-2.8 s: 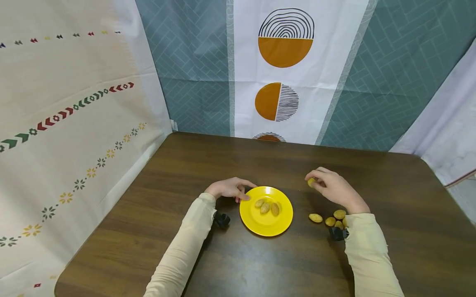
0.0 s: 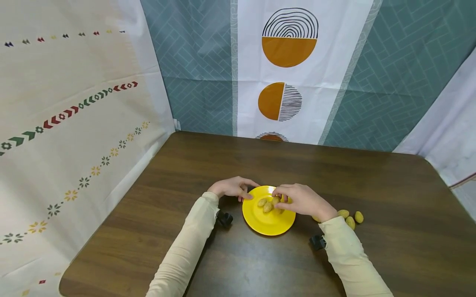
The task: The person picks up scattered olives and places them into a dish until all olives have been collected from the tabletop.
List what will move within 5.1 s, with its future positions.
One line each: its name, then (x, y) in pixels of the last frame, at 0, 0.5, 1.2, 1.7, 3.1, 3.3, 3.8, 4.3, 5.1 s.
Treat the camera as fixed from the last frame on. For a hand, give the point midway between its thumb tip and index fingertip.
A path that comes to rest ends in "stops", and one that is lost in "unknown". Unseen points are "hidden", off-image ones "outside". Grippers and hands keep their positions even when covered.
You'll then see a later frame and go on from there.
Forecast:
yellow-green olive: (358, 217) (358, 217) (358, 217) (358, 217) (358, 217) (358, 217) (358, 217) (363, 215) (351, 195)
right hand: (272, 205) (275, 205) (284, 202) (300, 203) (345, 206) (351, 207) (353, 211) (354, 209) (347, 196)

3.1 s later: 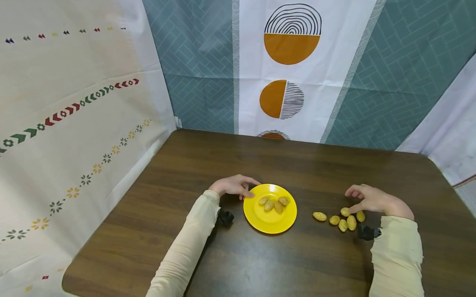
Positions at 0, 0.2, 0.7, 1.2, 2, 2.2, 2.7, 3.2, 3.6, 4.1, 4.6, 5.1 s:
yellow-green olive: (361, 216) (361, 216) (361, 216) (365, 215) (354, 194) (353, 189) (349, 189) (346, 185) (339, 186) (328, 188) (315, 189) (301, 192)
right hand: (346, 205) (353, 206) (354, 210) (356, 208) (349, 195) (347, 192) (343, 188) (341, 187) (335, 187) (325, 189) (313, 190) (300, 194)

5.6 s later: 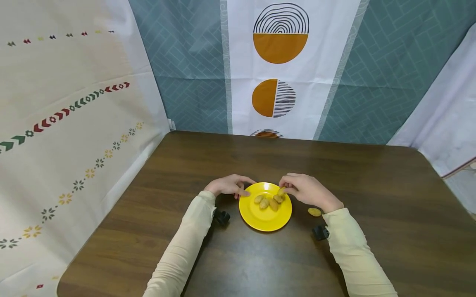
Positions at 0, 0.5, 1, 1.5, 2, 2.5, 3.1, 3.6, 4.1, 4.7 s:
yellow-green olive: (281, 191) (271, 195) (270, 195) stops
yellow-green olive: (337, 208) (337, 208) (337, 208) (337, 208) (337, 208) (337, 208) (337, 208) (337, 208) (336, 206) (330, 192)
right hand: (281, 192) (271, 195) (269, 197) (272, 195) (281, 194) (295, 196) (316, 195) (334, 202) (332, 204) (328, 190)

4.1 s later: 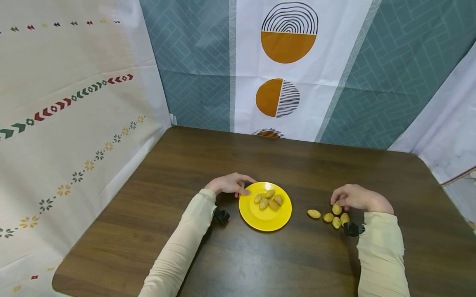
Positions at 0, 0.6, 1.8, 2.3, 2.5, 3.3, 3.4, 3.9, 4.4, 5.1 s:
yellow-green olive: (337, 209) (331, 195) (328, 188) (326, 183) (327, 180) (321, 174) (320, 174) (314, 172) (306, 173) (296, 177)
right hand: (333, 206) (330, 192) (324, 190) (324, 183) (323, 181) (317, 176) (315, 175) (310, 174) (303, 174) (292, 180)

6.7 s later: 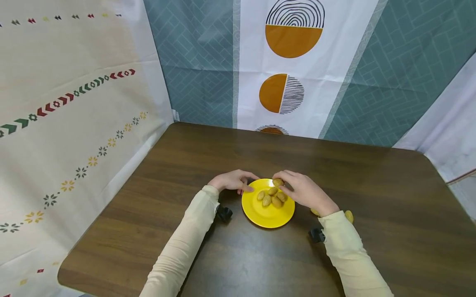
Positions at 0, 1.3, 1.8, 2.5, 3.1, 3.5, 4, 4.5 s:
yellow-green olive: (277, 182) (267, 189) stops
yellow-green olive: (348, 216) (348, 216) (348, 216) (348, 216) (347, 214) (339, 206) (316, 193) (296, 186)
right hand: (275, 186) (288, 193) (307, 202) (342, 218) (342, 218) (334, 210) (313, 196) (293, 188)

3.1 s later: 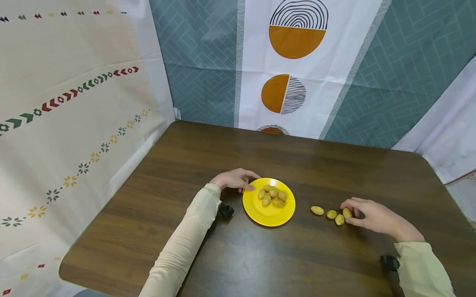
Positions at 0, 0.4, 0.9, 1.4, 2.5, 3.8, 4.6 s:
yellow-green olive: (347, 214) (339, 205) (317, 192) (298, 185) (284, 180) (274, 195) (274, 195)
right hand: (342, 218) (335, 210) (314, 196) (295, 188) (283, 185) (278, 186) (286, 189)

